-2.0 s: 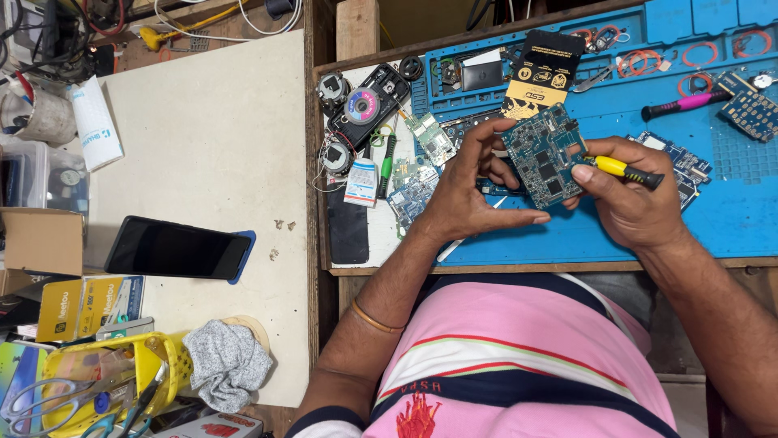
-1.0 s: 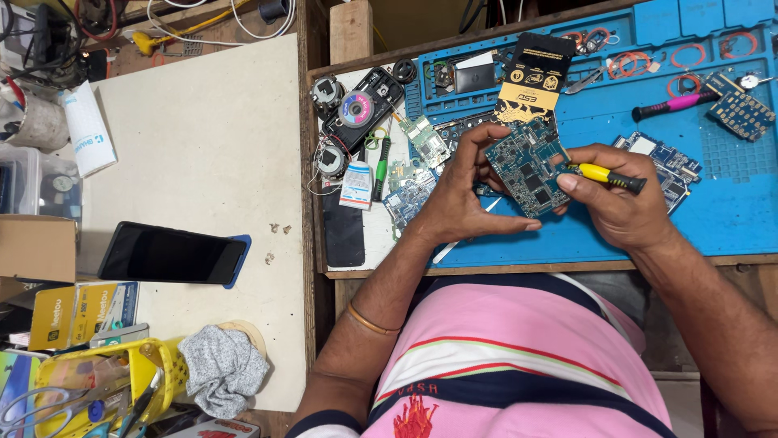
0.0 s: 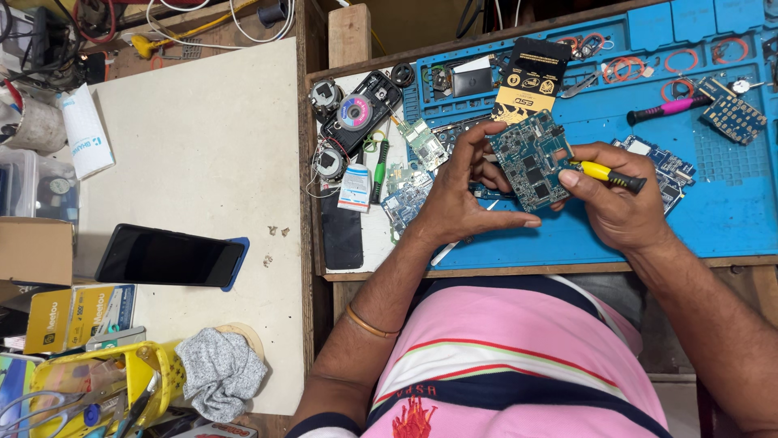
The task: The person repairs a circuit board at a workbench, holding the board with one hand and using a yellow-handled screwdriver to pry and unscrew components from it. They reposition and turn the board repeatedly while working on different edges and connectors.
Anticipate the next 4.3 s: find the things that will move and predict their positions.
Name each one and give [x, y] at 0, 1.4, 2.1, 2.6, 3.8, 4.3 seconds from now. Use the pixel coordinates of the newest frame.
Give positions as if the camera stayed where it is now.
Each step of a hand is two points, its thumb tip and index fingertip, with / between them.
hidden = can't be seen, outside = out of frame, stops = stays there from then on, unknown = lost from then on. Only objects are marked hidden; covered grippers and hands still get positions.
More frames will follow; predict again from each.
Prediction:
right hand: [569, 176]/[559, 159] [569, 175]/[558, 158] [570, 177]/[560, 159] [566, 179]/[557, 161] [562, 185]/[551, 171] [565, 180]/[556, 179]

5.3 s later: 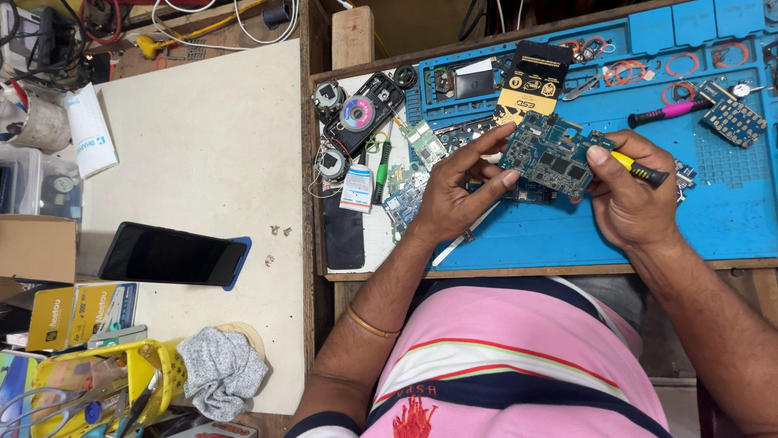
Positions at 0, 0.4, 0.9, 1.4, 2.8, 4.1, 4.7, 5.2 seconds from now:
left hand: [512, 182]/[508, 129] [513, 182]/[509, 126] [518, 188]/[513, 128] [515, 187]/[511, 132] [503, 170]/[490, 142] [506, 171]/[494, 146] [505, 173]/[494, 136] [507, 178]/[501, 138]
right hand: [598, 152]/[586, 155] [596, 153]/[585, 152] [597, 153]/[586, 156] [595, 154]/[583, 157] [583, 163]/[573, 159] stops

